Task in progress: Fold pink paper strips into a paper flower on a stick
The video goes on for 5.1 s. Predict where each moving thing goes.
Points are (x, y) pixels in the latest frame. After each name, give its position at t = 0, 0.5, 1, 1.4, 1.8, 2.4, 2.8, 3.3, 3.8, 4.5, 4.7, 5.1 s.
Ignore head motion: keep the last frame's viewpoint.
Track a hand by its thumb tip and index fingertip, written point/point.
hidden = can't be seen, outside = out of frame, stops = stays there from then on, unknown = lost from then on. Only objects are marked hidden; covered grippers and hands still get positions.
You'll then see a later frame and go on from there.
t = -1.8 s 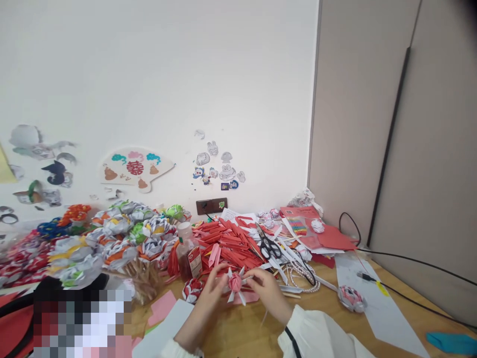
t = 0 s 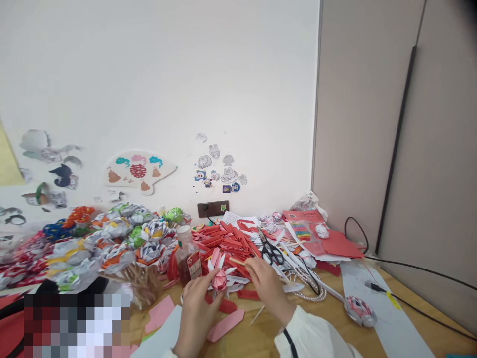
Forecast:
pink and white paper flower: (219, 279) (230, 290) (234, 294) (234, 297) (234, 296) (233, 293) stops
thin wooden stick: (261, 272) (270, 284) (278, 292) stops
left hand: (222, 287)/(219, 271) (233, 299)/(232, 280) (235, 304)/(235, 281) (233, 306)/(235, 283) (232, 306)/(234, 283) (230, 302)/(234, 281) (231, 301)/(235, 283) (230, 301)/(235, 283) (232, 300)/(235, 284) (231, 299)/(234, 282) (229, 299)/(235, 281) (234, 301)/(236, 283)
right hand: (248, 268)/(242, 270) (239, 286)/(242, 288) (241, 288)/(244, 294) (241, 294)/(239, 291) (240, 293)/(242, 296) (238, 289)/(240, 289) (237, 290)/(238, 289) (239, 289)/(239, 288) stops

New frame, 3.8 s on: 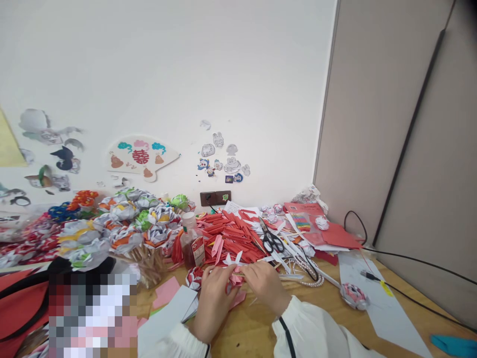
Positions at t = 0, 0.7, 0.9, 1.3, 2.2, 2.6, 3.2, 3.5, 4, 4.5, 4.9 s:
left hand: (234, 282)/(237, 268) (232, 281)/(236, 266) (231, 281)/(237, 265) (236, 283)/(238, 267) (234, 282)/(238, 267) (233, 282)/(238, 267) (231, 282)/(237, 266) (232, 282)/(237, 266) (236, 283)/(239, 267) (237, 281)/(235, 262) (235, 276)/(230, 257)
right hand: (244, 273)/(240, 271) (243, 271)/(243, 272) (242, 270)/(242, 272) (242, 270)/(243, 272) (243, 272)/(244, 277) (244, 272)/(242, 273) (242, 271)/(241, 272) (242, 271)/(241, 270) (244, 272)/(241, 271) (248, 267)/(244, 259) (249, 263)/(245, 266)

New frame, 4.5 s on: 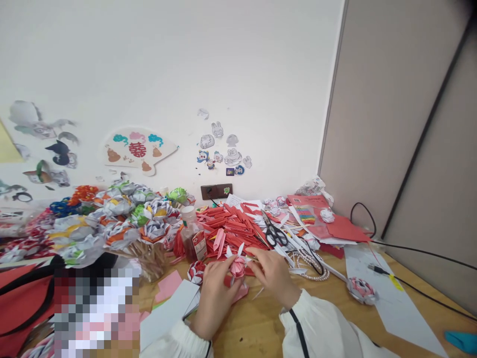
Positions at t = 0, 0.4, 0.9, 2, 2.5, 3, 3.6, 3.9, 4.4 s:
pink and white paper flower: (237, 267) (236, 261) (236, 257) (240, 266) (236, 269) (237, 271) stops
thin wooden stick: (279, 268) (281, 268) (280, 269) (287, 276) (285, 271) stops
left hand: (240, 275)/(237, 257) (238, 270)/(233, 252) (238, 266)/(233, 248) (233, 273)/(229, 247) (237, 277)/(235, 257) (238, 277)/(238, 256) stops
right hand: (250, 262)/(247, 253) (252, 257)/(248, 260) (253, 256)/(247, 252) (251, 255)/(245, 254) (247, 263)/(244, 266) (245, 265)/(245, 271) (245, 268)/(243, 266) (246, 268)/(245, 270) (246, 267)/(246, 271)

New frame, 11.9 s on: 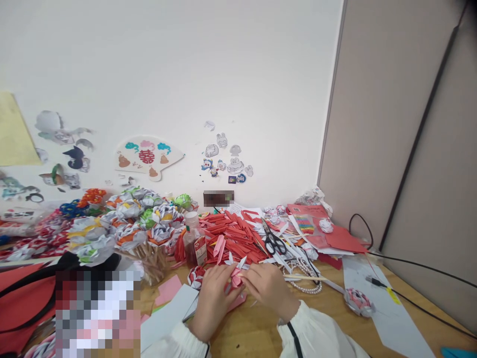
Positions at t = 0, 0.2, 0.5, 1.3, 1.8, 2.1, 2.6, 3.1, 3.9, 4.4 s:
right hand: (245, 276)/(248, 283) (246, 277)/(245, 281) (244, 281)/(243, 278) (245, 276)/(243, 277) (244, 277)/(242, 278) (244, 275)/(244, 279) (244, 273)/(244, 277) (250, 268)/(246, 270) (244, 276)/(242, 280) (245, 278)/(245, 282)

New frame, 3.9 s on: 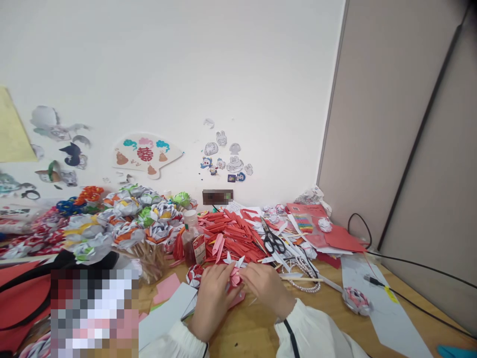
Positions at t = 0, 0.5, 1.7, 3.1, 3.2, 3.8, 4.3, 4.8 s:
right hand: (242, 275)/(240, 279) (243, 276)/(243, 281) (243, 274)/(240, 273) (242, 272)/(244, 275) (242, 272)/(243, 276) (243, 269)/(245, 275) (247, 267)/(245, 262) (244, 272)/(238, 269)

